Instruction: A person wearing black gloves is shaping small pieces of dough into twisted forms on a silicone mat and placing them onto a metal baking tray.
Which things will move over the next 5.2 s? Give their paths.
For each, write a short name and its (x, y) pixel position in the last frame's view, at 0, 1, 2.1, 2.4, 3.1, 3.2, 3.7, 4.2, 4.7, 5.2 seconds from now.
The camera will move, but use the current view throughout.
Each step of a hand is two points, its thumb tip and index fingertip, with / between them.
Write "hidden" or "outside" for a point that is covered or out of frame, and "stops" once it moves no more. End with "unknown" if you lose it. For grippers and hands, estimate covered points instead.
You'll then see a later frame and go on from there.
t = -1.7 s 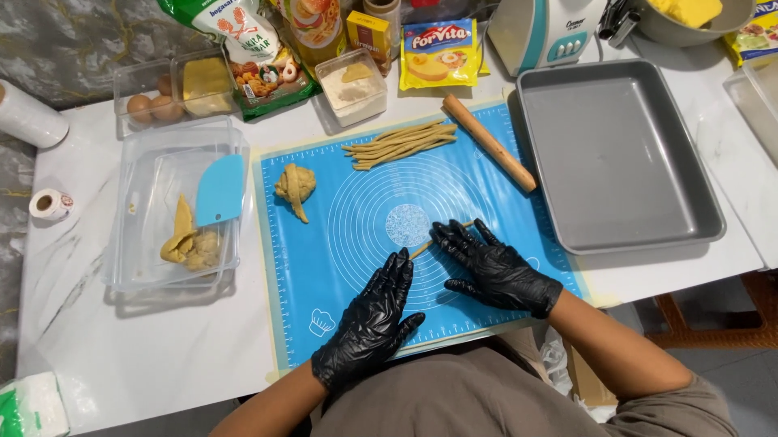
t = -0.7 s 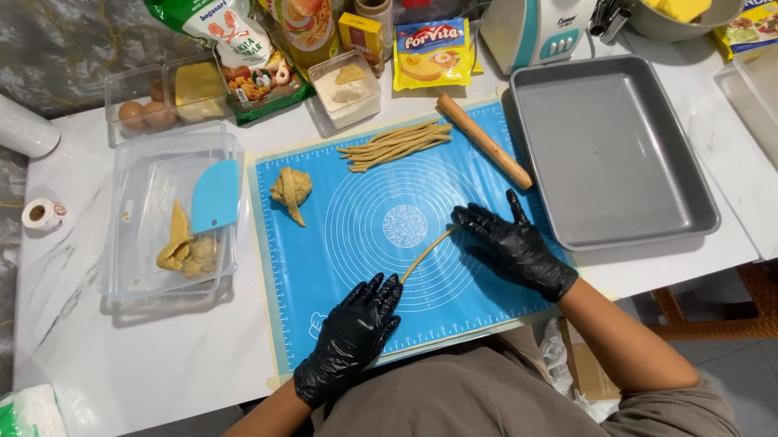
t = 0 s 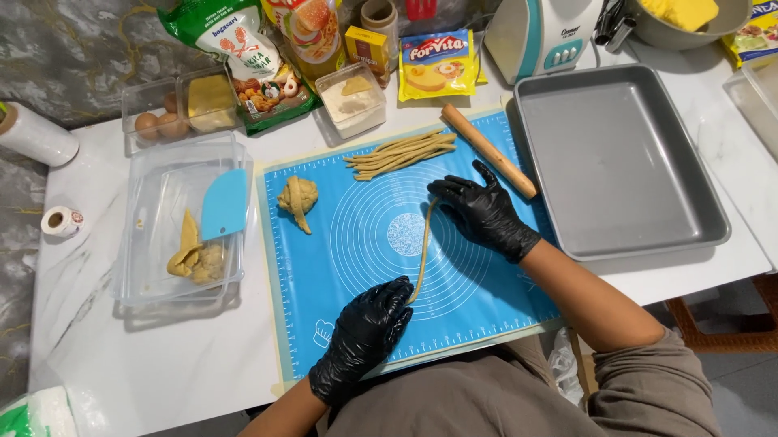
dough strip: (424, 249) (420, 253) (418, 238) (419, 241) (410, 240) (413, 247) (397, 236) (404, 207) stops
left hand: (409, 309)/(412, 285) (381, 253)/(395, 227) (393, 220)/(404, 201) (394, 215)/(393, 208) (402, 236)/(405, 221) (407, 239)/(411, 221) (392, 225)/(393, 211) (388, 202)/(379, 190) (385, 204)/(384, 195) (384, 210)/(383, 197)
right hand: (440, 203)/(429, 188) (436, 239)/(412, 212) (448, 323)/(418, 300) (460, 322)/(431, 300) (427, 272)/(426, 262) (419, 251)/(416, 244) (401, 211)/(380, 191) (415, 193)/(398, 196) (406, 215)/(403, 196) (401, 212)/(399, 192)

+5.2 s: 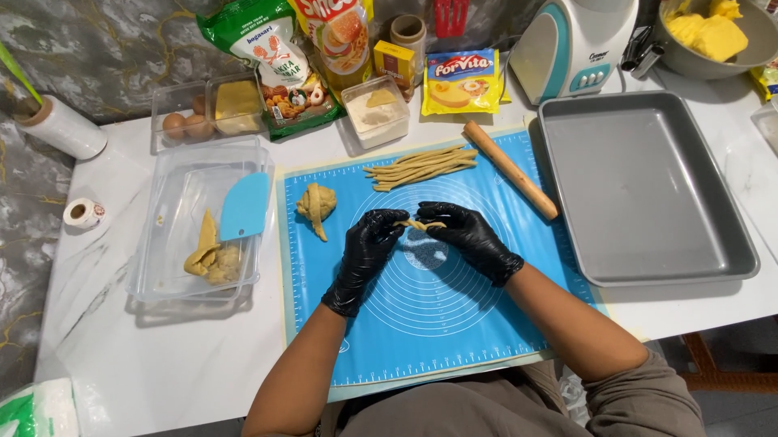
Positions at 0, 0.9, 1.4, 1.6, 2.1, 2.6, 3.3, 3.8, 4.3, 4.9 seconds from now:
left hand: (403, 226)/(403, 213) (404, 227)/(409, 223) (404, 226)/(406, 222) (406, 228)/(408, 226) (403, 228)/(406, 228) (405, 232)/(408, 230) (414, 242)/(408, 233) (412, 244)/(413, 235) (414, 245)/(412, 231) (416, 253)/(413, 235)
right hand: (421, 230)/(419, 210) (427, 226)/(422, 214) (423, 221)/(421, 204) (427, 226)/(422, 211) (426, 229)/(422, 213) (428, 226)/(424, 211) (435, 226)/(425, 213) stops

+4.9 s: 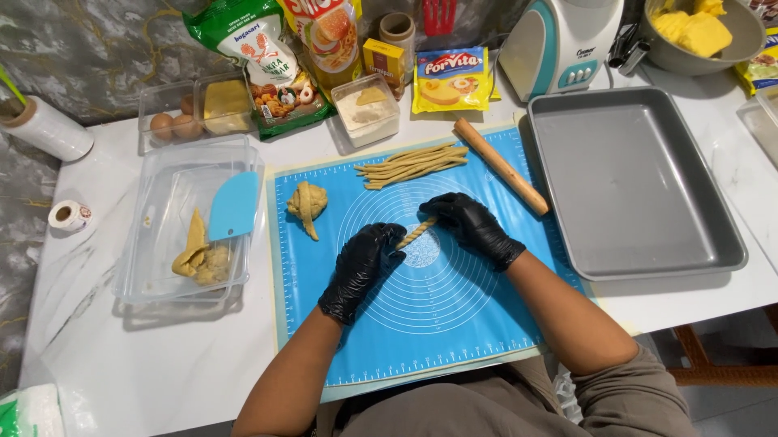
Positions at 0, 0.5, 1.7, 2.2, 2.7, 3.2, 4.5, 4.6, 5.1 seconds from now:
dough strip: (416, 233) (416, 232) (464, 217) (553, 111) (549, 121) hidden (554, 118) stops
dough strip: hidden hidden hidden hidden hidden hidden (409, 177) (409, 177) (411, 236)
left hand: (407, 250)/(404, 232) (410, 243)/(406, 233) (385, 223)/(386, 218) (387, 223)/(386, 218) (390, 224)/(385, 219) (389, 224)/(386, 218) (376, 194)/(370, 183) (375, 194)/(373, 184) (381, 225)/(381, 202)
right hand: (429, 221)/(423, 210) (424, 227)/(419, 218) (475, 213)/(472, 205) (564, 108)/(564, 100) (561, 125)/(557, 108) (534, 121)/(539, 108) (428, 173)/(427, 161) (430, 176)/(428, 165) (439, 229)/(434, 212)

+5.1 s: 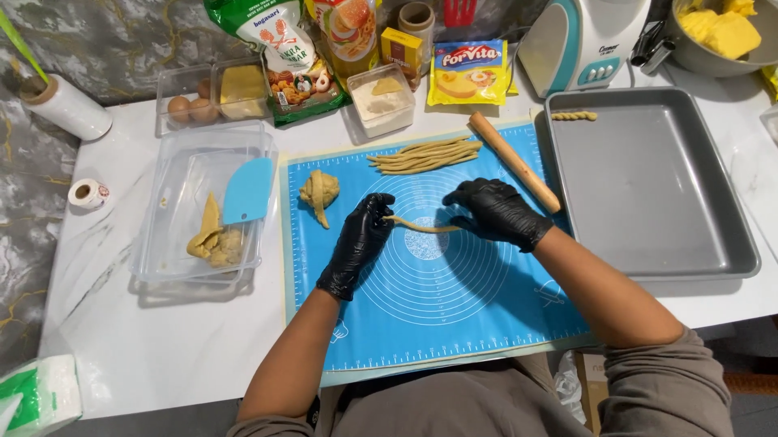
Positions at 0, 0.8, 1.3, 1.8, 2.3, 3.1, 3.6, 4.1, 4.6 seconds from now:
dough strip: (424, 228) (406, 219) (412, 220) (436, 227) (437, 229) (434, 219) (437, 225) (439, 227) (441, 216)
small dough scrap: hidden hidden (383, 213) (360, 210) (335, 208) stops
left hand: (394, 215)/(395, 193) (401, 220)/(392, 184) (389, 219)/(383, 184) (354, 208)/(372, 183) (411, 223)/(400, 218) (440, 232)/(435, 196) (438, 251)/(436, 215) (434, 265)/(439, 228) (440, 235)/(440, 199)
right hand: (452, 223)/(447, 205) (404, 212)/(401, 208) (407, 204)/(401, 203) (442, 188)/(430, 173) (471, 234)/(470, 218) (434, 234)/(433, 198) (439, 248)/(437, 212) (450, 258)/(440, 228) (439, 235)/(435, 198)

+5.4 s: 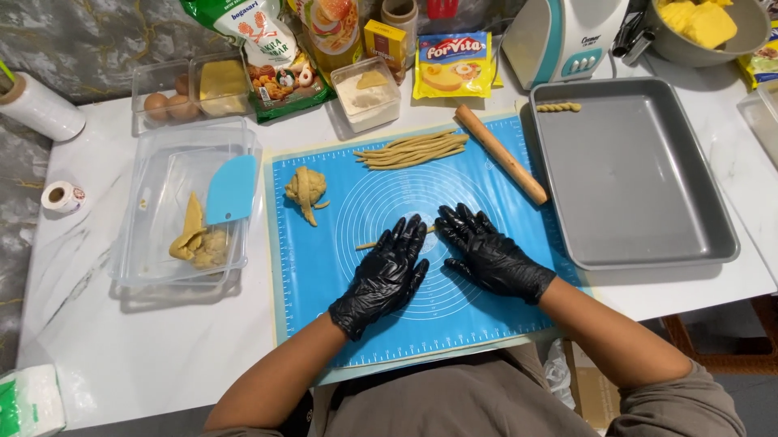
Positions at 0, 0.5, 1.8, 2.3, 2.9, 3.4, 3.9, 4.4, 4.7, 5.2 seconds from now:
dough strip: (430, 229) (420, 242) (433, 256) (436, 258) (442, 265) (443, 269) (421, 252) (416, 254) (417, 261) (417, 249)
left hand: (425, 264)/(425, 225) (414, 275)/(415, 233) (457, 303)/(449, 253) (453, 305)/(449, 255) (429, 328)/(415, 276) (387, 304)/(399, 283) (407, 325)/(412, 294) (432, 347)/(437, 304) (382, 270)/(395, 244) (404, 218)/(424, 195)
right hand: (440, 262)/(433, 223) (430, 275)/(419, 233) (455, 288)/(446, 248) (457, 289)/(448, 245) (480, 294)/(470, 248) (484, 223)/(477, 220) (435, 200)/(415, 186) (404, 222)/(383, 195) (426, 237)/(400, 213) (420, 344)/(388, 315)

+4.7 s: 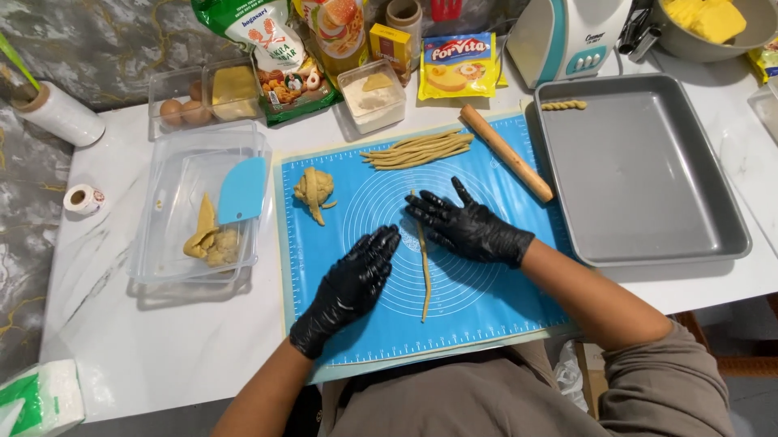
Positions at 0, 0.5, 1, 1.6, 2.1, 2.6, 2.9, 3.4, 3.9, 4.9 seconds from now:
dough strip: (424, 257) (423, 246) (421, 242) (425, 243) (420, 229) (412, 217) (404, 218) (408, 202) (407, 205) (419, 203)
left hand: (389, 266)/(402, 240) (411, 216)/(430, 193) (388, 223)/(399, 200) (392, 204)/(393, 198) (413, 215)/(418, 204) (415, 211)/(415, 199) (391, 198)/(394, 192) (383, 193)/(379, 186) (398, 203)/(394, 190) (402, 213)/(401, 204)
right hand: (433, 234)/(407, 211) (427, 339)/(396, 311) (459, 342)/(427, 313) (439, 314)/(436, 307) (421, 229)/(422, 218) (405, 218)/(406, 182) (414, 197)/(393, 225) (421, 208)/(417, 191) stops

